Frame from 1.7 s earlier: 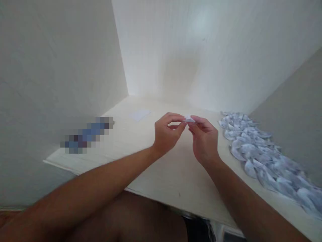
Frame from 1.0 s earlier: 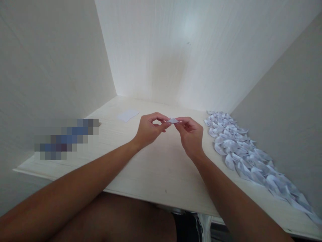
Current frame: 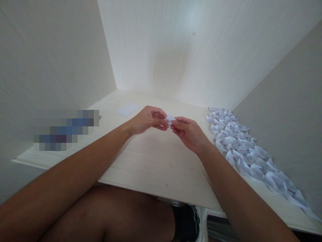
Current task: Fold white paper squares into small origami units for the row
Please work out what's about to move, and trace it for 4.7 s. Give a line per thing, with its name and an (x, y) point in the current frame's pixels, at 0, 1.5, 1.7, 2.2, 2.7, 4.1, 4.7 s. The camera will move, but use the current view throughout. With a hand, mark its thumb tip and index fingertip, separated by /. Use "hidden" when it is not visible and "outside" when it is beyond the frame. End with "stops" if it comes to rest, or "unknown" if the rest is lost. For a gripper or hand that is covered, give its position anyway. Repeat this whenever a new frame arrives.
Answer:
small folded white origami unit: (170, 120) (173, 119) (173, 119) (170, 120) (160, 127) (159, 126) (160, 130)
left hand: (171, 123)/(167, 120) (171, 122)/(170, 123) (169, 123)/(172, 122) (166, 122)/(170, 121) (158, 129)/(158, 128) (157, 124)/(158, 126) (158, 130)/(158, 131)
right hand: (171, 122)/(172, 121) (174, 122)/(170, 123) (174, 121)/(170, 124) (170, 122)/(166, 123) (162, 129)/(160, 133) (162, 127)/(158, 130) (163, 131)/(160, 130)

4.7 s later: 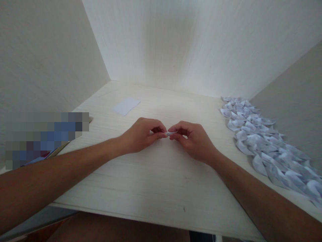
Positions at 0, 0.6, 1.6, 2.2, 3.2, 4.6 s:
small folded white origami unit: (168, 134) (167, 139) (166, 142) (166, 147) (168, 133) (169, 127)
left hand: (167, 133)/(166, 135) (164, 139)/(163, 142) (171, 142)/(160, 145) (168, 146)/(157, 151) (165, 143)/(164, 140) (172, 131)/(171, 127)
right hand: (172, 134)/(168, 133) (170, 138)/(169, 141) (167, 139)/(170, 144) (166, 147)/(169, 150) (171, 135)/(166, 137) (172, 130)/(166, 130)

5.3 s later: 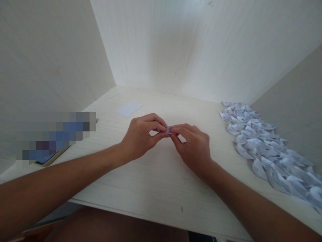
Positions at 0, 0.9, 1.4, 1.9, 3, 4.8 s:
white paper square: (129, 109) (129, 109) (129, 109) (129, 109) (129, 109) (122, 108)
left hand: (171, 133)/(168, 133) (165, 129)/(164, 132) (164, 128)/(163, 130) (165, 134)/(162, 136) (166, 128)/(168, 122) (162, 130)/(164, 125)
right hand: (171, 131)/(168, 132) (170, 131)/(167, 133) (170, 129)/(167, 132) (167, 135)/(167, 136) (213, 105)/(219, 101) (119, 114)/(123, 106)

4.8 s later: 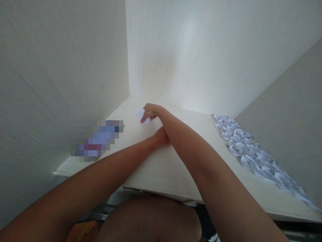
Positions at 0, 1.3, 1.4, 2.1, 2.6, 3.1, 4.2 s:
white paper square: (144, 116) (180, 125) (181, 127) (184, 132) (184, 130) (179, 129) (173, 119)
left hand: (176, 135)/(178, 131) (178, 125)/(175, 121) (181, 128)/(177, 123) (184, 132)/(180, 129) (184, 129)/(180, 122) (180, 124)/(176, 118) (172, 119)/(168, 117)

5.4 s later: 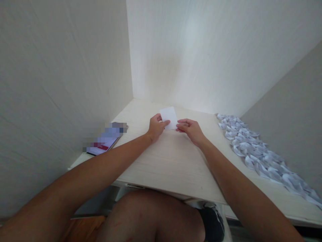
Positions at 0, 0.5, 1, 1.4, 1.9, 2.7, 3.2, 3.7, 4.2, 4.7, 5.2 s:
white paper square: (169, 117) (168, 118) (167, 118) (168, 119) (170, 121) (175, 123) (171, 123) (182, 122) (183, 123) (181, 123) (180, 122)
left hand: (171, 121)/(167, 116) (172, 122)/(168, 116) (170, 122)/(166, 116) (172, 122)/(167, 115) (173, 122)/(168, 114) (176, 123)/(169, 118) (176, 121)/(170, 119) (180, 121)/(177, 114) (185, 122)/(179, 117) (186, 122)/(180, 117) (182, 120)/(177, 115)
right hand: (176, 125)/(178, 123) (178, 125)/(179, 123) (183, 126)/(183, 122) (176, 131)/(176, 122) (179, 128)/(178, 129) (180, 120)/(182, 118) (178, 117)/(175, 124) (180, 117)/(182, 124) (179, 119)/(182, 125) (183, 118)/(182, 122) (182, 118)/(183, 114)

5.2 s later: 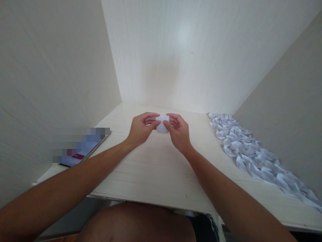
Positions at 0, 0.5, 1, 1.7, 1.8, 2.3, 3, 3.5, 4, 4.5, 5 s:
white paper square: (163, 124) (162, 125) (162, 125) (161, 127) (161, 128) (162, 129) (162, 130) (160, 131) (162, 130) (160, 129) (158, 126)
left hand: (163, 122)/(159, 117) (162, 120)/(159, 116) (162, 120)/(159, 116) (163, 122)/(160, 119) (163, 122)/(160, 119) (163, 124)/(160, 120) (163, 125)/(159, 123) (162, 123)/(157, 124) (164, 123)/(158, 123) (161, 122)/(157, 121) (158, 119)/(154, 119)
right hand: (163, 119)/(166, 116) (163, 120)/(166, 117) (165, 119)/(167, 119) (164, 120)/(165, 123) (164, 121)/(164, 123) (165, 121)/(165, 124) (164, 123)/(164, 127) (162, 123)/(163, 128) (164, 122)/(165, 129) (163, 123)/(164, 127) (161, 127)/(162, 132)

